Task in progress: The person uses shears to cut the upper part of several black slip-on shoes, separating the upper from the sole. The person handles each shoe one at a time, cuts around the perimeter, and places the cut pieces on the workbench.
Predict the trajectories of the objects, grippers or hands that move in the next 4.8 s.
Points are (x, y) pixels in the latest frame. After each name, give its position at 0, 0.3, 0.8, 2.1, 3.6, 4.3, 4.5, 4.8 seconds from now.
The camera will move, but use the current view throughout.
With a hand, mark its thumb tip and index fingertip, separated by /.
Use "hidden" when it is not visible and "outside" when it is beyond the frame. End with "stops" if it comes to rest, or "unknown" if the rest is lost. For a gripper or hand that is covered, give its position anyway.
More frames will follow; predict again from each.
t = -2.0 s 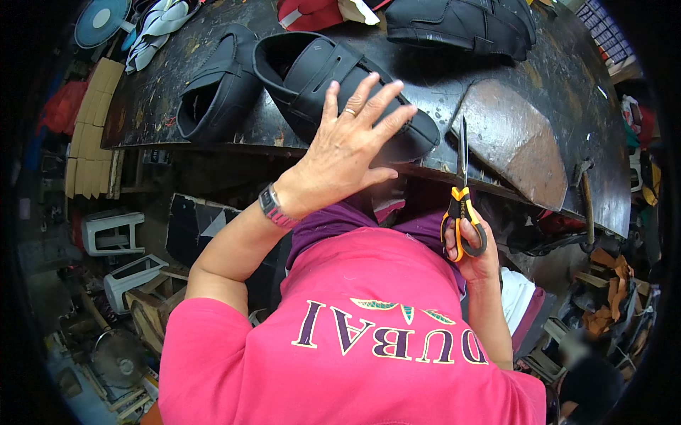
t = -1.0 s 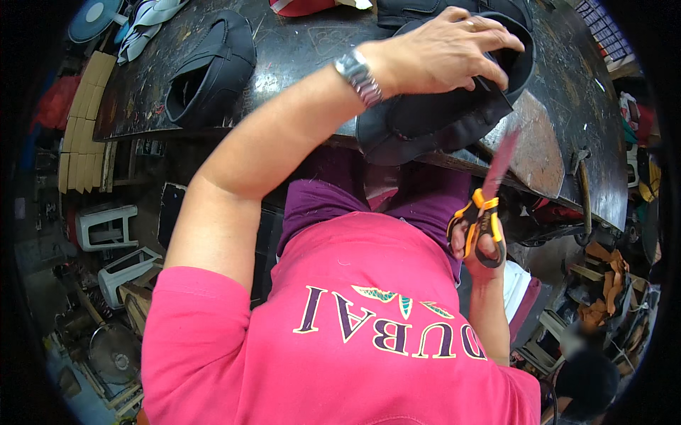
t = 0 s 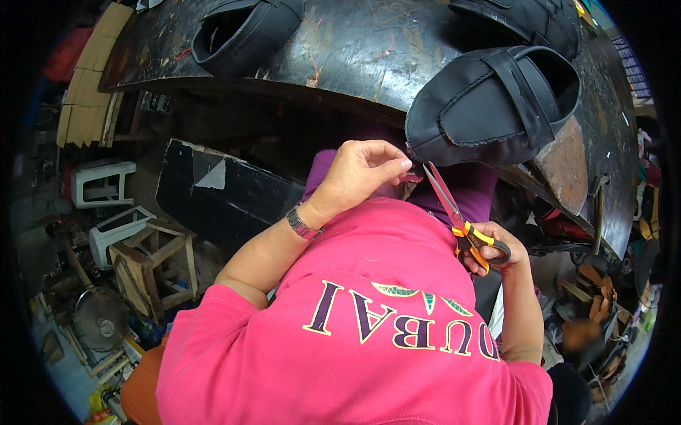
yellow and black shears: (460, 224) (454, 217) (451, 215) (455, 226) (485, 217) (529, 195) (463, 174) (452, 182)
black loafer upper with red and white lining: (492, 106) (492, 106) (492, 106) (492, 106) (492, 106) (457, 65) (391, 71) (400, 80)
left hand: (407, 166)/(407, 162) (407, 164)/(406, 164) (411, 171)/(412, 170) (403, 157)/(408, 158) (412, 98)/(424, 87) outside outside (305, 21)/(321, 16)
right hand: (486, 253)/(461, 245) (482, 243)/(456, 236) (478, 240)/(453, 232) (467, 261)/(467, 243) (476, 262)/(479, 224) (500, 227)/(518, 207) (461, 211)/(483, 194) (465, 214)/(477, 196)

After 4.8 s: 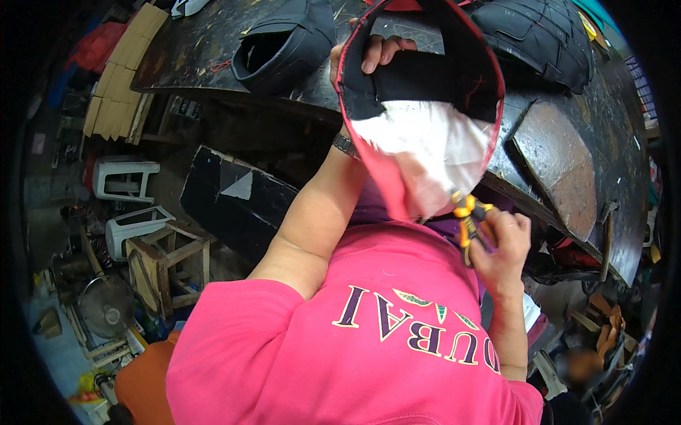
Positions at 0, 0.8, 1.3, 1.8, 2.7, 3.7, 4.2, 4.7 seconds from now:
yellow and black shears: (465, 207) (499, 184) (502, 175) (501, 163) (500, 159) (499, 155) (509, 147) (514, 148)
black loafer upper with red and white lining: (421, 109) (432, 122) (429, 122) (429, 135) (418, 133) (416, 130) (416, 126) (421, 130)
left hand: (339, 51)/(353, 48) (372, 54)/(383, 41) (370, 58)/(382, 50) (453, 111)/(467, 101) (447, 106)/(446, 101) (441, 100)/(441, 95) (440, 84)/(436, 80) (445, 100)/(447, 93)
right hand: (476, 238)/(487, 221) (508, 223)/(522, 209) (511, 212)/(523, 198) (519, 201)/(529, 185) (520, 197)/(530, 181) (520, 193)/(529, 179) (527, 187)/(538, 169) (537, 188)/(547, 173)

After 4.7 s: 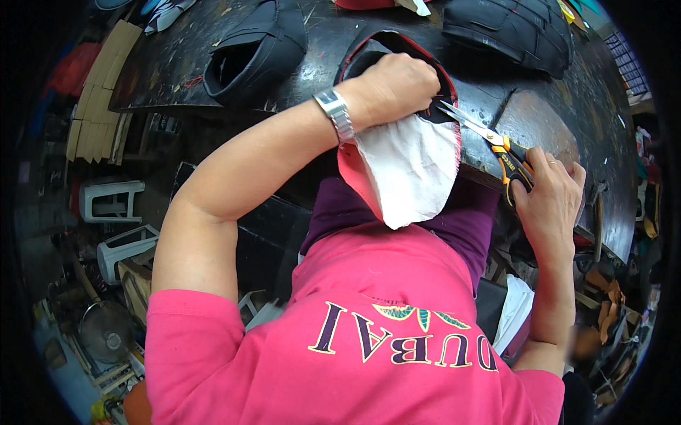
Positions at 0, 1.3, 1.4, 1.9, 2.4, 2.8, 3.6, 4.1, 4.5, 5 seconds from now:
yellow and black shears: (496, 140) (494, 140) (487, 141) (507, 151) (467, 156) (505, 151) (412, 187) (489, 156) (478, 159) (525, 195)
black loafer upper with red and white lining: (400, 130) (399, 125) (399, 125) (392, 123) (392, 122) (393, 124) (400, 124) (412, 125) (419, 122) (470, 97)
left hand: (422, 97)/(424, 89) (387, 58)/(384, 24) (352, 77)/(348, 27) (345, 138)/(313, 82) (346, 148)/(319, 93) (345, 150)/(329, 106) (333, 137)/(345, 114) (360, 148)/(351, 106) (351, 142)/(353, 95) (434, 81)/(423, 56)
right hand: (523, 179)/(532, 163) (519, 176)/(527, 161) (515, 175)/(521, 161) (502, 188)/(520, 183) (463, 189)/(475, 189) (482, 188)/(497, 184) (446, 229)/(451, 207) (501, 203)/(512, 185) (497, 196)/(504, 178) (510, 201)/(518, 186)

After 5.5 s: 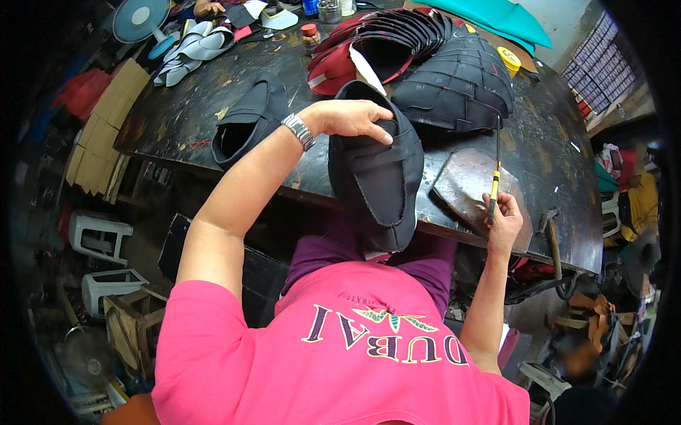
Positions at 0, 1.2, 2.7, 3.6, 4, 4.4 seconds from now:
black loafer upper with red and white lining: (377, 168) (381, 196) (379, 222) (378, 223) (398, 198) (394, 183)
left hand: (390, 145)/(390, 136) (378, 169)/(386, 139) (382, 183)/(377, 179) (393, 187)/(384, 185) (398, 152)/(393, 159) (392, 135)/(391, 142)
right hand: (484, 197)/(491, 199) (509, 203)/(518, 206) (402, 219)/(397, 196) (408, 205)/(402, 200) (466, 190)/(427, 184) (475, 193)/(451, 176)

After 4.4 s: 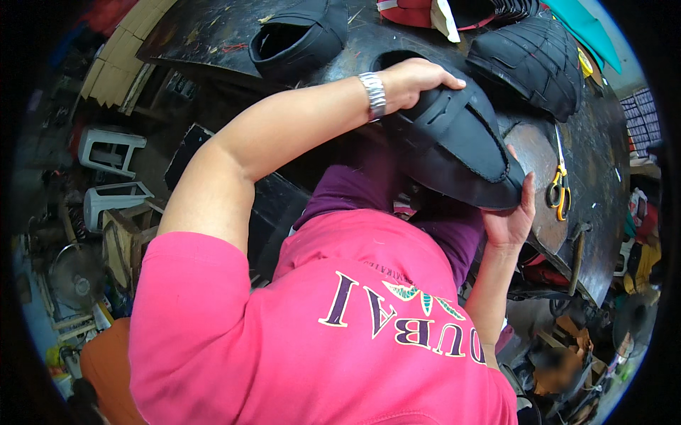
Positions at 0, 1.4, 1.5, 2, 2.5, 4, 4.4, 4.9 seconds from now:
left hand: (464, 81)/(459, 89) (190, 329)/(193, 329) (188, 327)/(192, 328) (186, 325)/(190, 326) (186, 327)/(189, 327) (198, 329)/(202, 329) (247, 276)/(243, 273) (471, 100)/(476, 93)
right hand: (533, 175)/(511, 147) (458, 153)/(455, 137) (458, 154)/(454, 137) (460, 151)/(456, 136) (462, 147)/(457, 132) (463, 149)/(459, 135) (459, 161)/(458, 145) (498, 156)/(500, 144)

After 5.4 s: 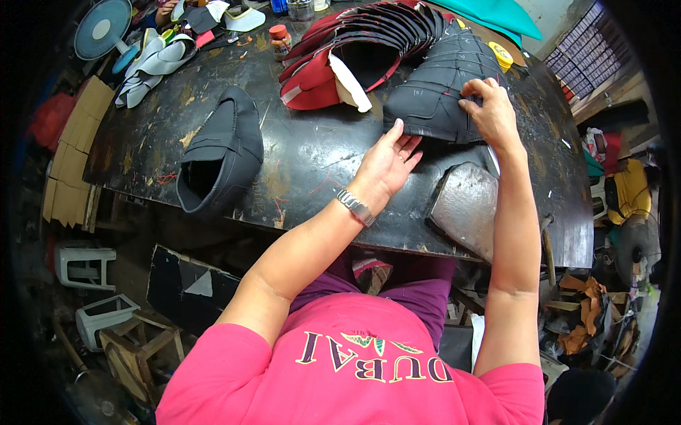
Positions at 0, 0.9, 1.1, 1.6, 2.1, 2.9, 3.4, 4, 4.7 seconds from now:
yellow and black shears: (494, 163) (494, 163) (494, 163) (494, 163) (509, 207) (437, 226) (433, 227) (424, 228) (430, 247)
black loafer upper with slotted strap: (436, 115) (357, 185) (349, 186) (353, 199) (349, 198) (373, 206) (372, 205) (369, 207) (354, 199)
left hand: (397, 120)/(406, 124) (359, 255)/(376, 244) (393, 266)/(390, 245) (309, 259)/(318, 244) (345, 222)/(335, 209) (342, 219)/(337, 209) (342, 220)/(337, 207) (342, 222)/(334, 210) (307, 241)/(300, 228)
right hand: (464, 103)/(467, 93) (491, 122)/(490, 109) (519, 186)/(516, 166) (516, 224)/(519, 207) (512, 232)/(521, 226) (458, 256)/(468, 235) (451, 255)/(457, 237) (448, 254)/(451, 238) (439, 291)/(409, 269)

